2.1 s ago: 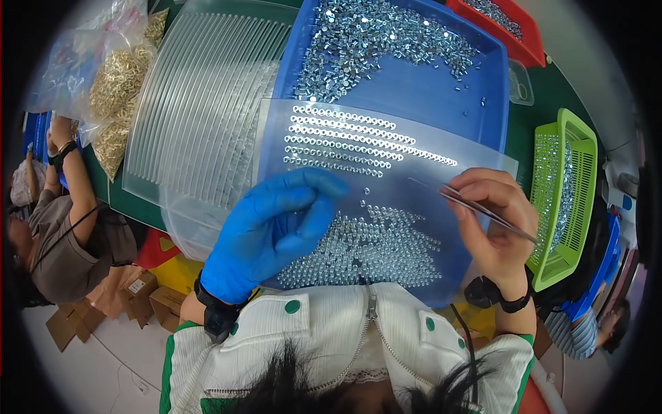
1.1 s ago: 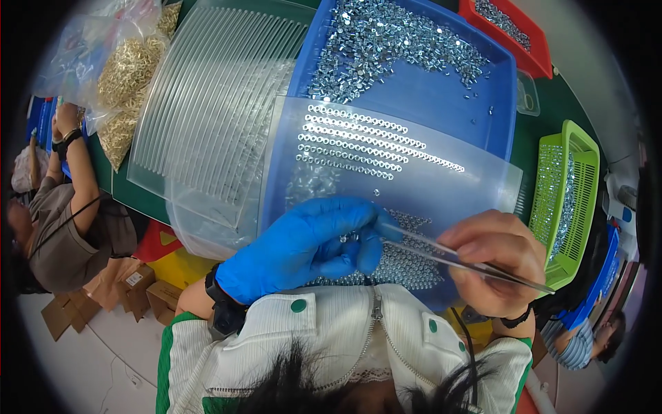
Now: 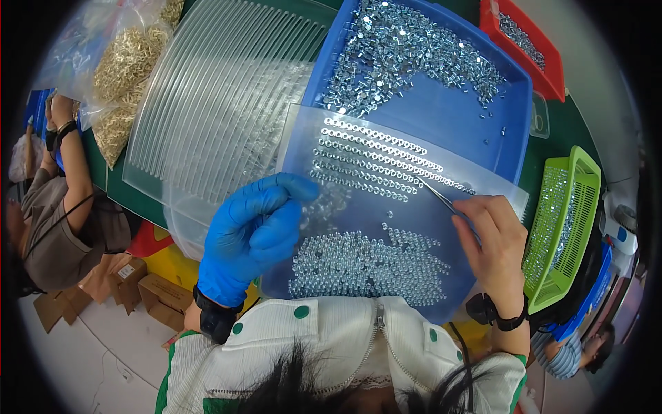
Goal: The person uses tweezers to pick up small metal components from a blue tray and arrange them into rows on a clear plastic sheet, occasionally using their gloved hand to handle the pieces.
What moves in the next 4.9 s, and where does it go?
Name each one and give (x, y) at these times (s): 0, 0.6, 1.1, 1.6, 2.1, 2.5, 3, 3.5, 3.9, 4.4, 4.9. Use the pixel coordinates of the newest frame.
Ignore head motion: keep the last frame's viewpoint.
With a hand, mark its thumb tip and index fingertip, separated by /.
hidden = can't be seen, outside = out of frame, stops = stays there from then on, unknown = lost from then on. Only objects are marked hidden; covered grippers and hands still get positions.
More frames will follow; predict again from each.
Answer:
metal tweezers: (451, 206) (428, 194) (427, 196) (429, 202) (413, 216) (419, 200) (402, 200) (397, 202) (383, 213) (433, 197) (472, 234)
right hand: (463, 219)/(465, 206) (446, 213)/(445, 198) (445, 214)/(444, 197) (445, 220)/(440, 200) (438, 229)/(428, 214) (442, 214)/(433, 199) (427, 216)/(416, 199) (427, 217)/(412, 200) (423, 228)/(403, 210) (447, 224)/(438, 206) (454, 233)/(459, 218)

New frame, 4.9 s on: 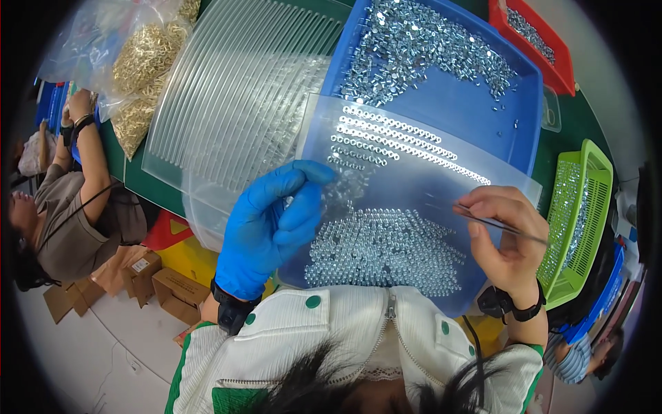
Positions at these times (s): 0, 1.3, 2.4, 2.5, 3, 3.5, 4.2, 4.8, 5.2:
metal tweezers: (486, 220) (450, 178) (426, 193) (434, 198) (391, 386) (434, 273) (449, 192) (419, 174) (391, 160)
handful of small silver metal pieces: (288, 202) (309, 214) (311, 216) (311, 217) (308, 215) (308, 216) (298, 218) hidden hidden
left hand: (286, 172)/(328, 170) (318, 185)/(346, 209) (314, 182)/(347, 212) (314, 184)/(349, 212) (308, 186)/(342, 213) (310, 187)/(341, 207) (304, 184)/(333, 206) (305, 140)/(321, 130) (314, 155)/(326, 135)
right hand: (469, 220)/(473, 204) (432, 180)/(431, 163) (409, 196)/(405, 181) (415, 209)/(416, 193) outside (461, 363)/(462, 379) (467, 216)/(468, 200) (441, 197)/(438, 179) (422, 187)/(416, 167)

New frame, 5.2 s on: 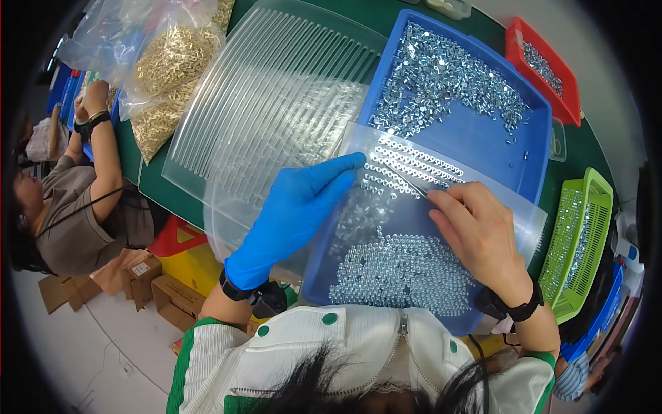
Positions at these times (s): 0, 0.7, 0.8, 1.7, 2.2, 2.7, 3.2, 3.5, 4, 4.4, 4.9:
metal tweezers: (416, 188) (400, 217) (404, 215) (454, 190) (440, 253) (492, 249) (511, 264) (505, 262) (505, 265) (504, 272) (501, 272)
left hand: (344, 180)/(355, 160) (340, 245)/(352, 220) (338, 247)/(351, 223) (323, 186)/(350, 196) (345, 220)/(364, 217) (342, 221)/(363, 215) (346, 221)/(368, 217) (345, 223)/(368, 216) (310, 202)/(328, 191) (274, 167)/(270, 154) (243, 162)/(266, 158)
right hand: (442, 215)/(439, 196) (434, 228)/(420, 214) (438, 225)/(425, 211) (439, 192)/(438, 178) (421, 262)/(428, 249) (472, 257)/(484, 241) (498, 263)/(501, 252) (492, 261)/(495, 249) (490, 262)/(492, 252) stops

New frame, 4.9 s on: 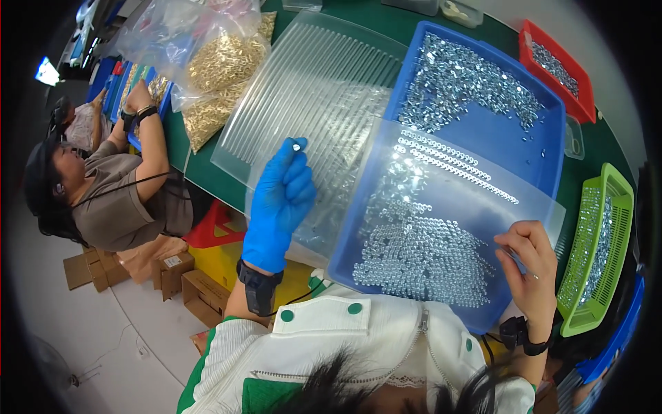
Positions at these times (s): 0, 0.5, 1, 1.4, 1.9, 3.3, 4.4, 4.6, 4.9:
metal tweezers: (518, 261) (515, 261) (527, 272) (470, 303) (505, 247) (551, 263) (505, 219) (519, 214) (536, 261)
handful of small silver metal pieces: hidden hidden hidden hidden hidden hidden (426, 231) (430, 240) (442, 258)
left hand: (289, 148)/(308, 146) (328, 174)/(349, 180) (338, 184)/(358, 191) (377, 207)/(394, 216) (384, 204)/(398, 224) (324, 143)/(353, 141) (444, 208)/(460, 234) (452, 218)/(466, 242) (466, 235)/(474, 259)
right hand: (504, 255)/(505, 241) (502, 251)/(501, 239) (502, 262)/(510, 251) (430, 278)/(436, 272) (486, 262)/(494, 249) (543, 261)/(549, 250) (520, 239)/(523, 223) (523, 242)/(526, 231) (520, 249)/(529, 244)

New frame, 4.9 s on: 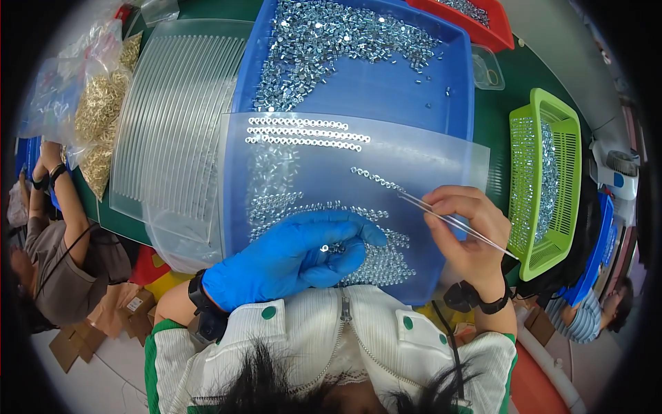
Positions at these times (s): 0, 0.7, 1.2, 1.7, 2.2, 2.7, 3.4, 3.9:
metal tweezers: (457, 224) (447, 221) (455, 212) (456, 206) (428, 196) (418, 195) (443, 193) (402, 200)
handful of small silver metal pieces: (332, 248) (330, 247) (330, 246) (329, 247) (328, 254) (318, 248) (207, 185) (210, 174)
left hand: (352, 216)/(375, 237) (349, 214)/(373, 237) (348, 215)/(374, 237) (347, 215)/(373, 237) (345, 218)/(368, 242) (333, 214)/(361, 239) (199, 160)/(234, 161) (202, 149)/(233, 147)
right hand: (432, 213)/(442, 205) (422, 212)/(429, 204) (435, 210)/(441, 201) (431, 204)/(438, 195) (399, 195)/(403, 181) (389, 196)/(391, 183) (463, 212)/(459, 194) (425, 216)/(418, 198)

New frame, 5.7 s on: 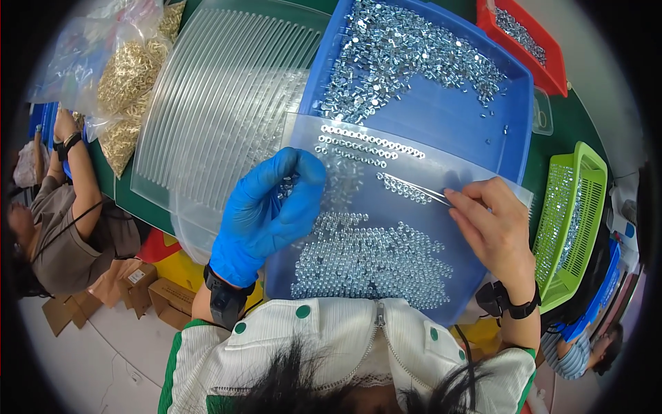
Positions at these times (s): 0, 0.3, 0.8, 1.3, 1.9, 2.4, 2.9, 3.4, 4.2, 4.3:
metal tweezers: (437, 196) (419, 218) (442, 165) (417, 201) (459, 181) (452, 177) (434, 214) (421, 214) (492, 180) (479, 172)
handful of small silver metal pieces: (287, 186) (285, 186) (286, 187) (284, 190) (268, 209) (272, 212) (311, 223) (265, 225) (262, 211) (261, 213)
left hand: (274, 153)/(312, 174) (275, 152)/(315, 172) (276, 153)/(315, 173) (271, 153)/(312, 162) (261, 177)/(301, 180) (266, 174)/(310, 180) (304, 179)/(344, 203) (269, 191)/(304, 189) (263, 182)/(297, 199) (256, 177)/(286, 193)
right hand: (460, 213)/(454, 195) (450, 229)/(443, 211) (471, 185)/(464, 165) (447, 213)/(437, 198) (428, 193)/(428, 175) (421, 192)/(421, 174) (399, 231)/(400, 203) (391, 212)/(391, 201) (461, 188)/(466, 171) (450, 179)/(452, 165)

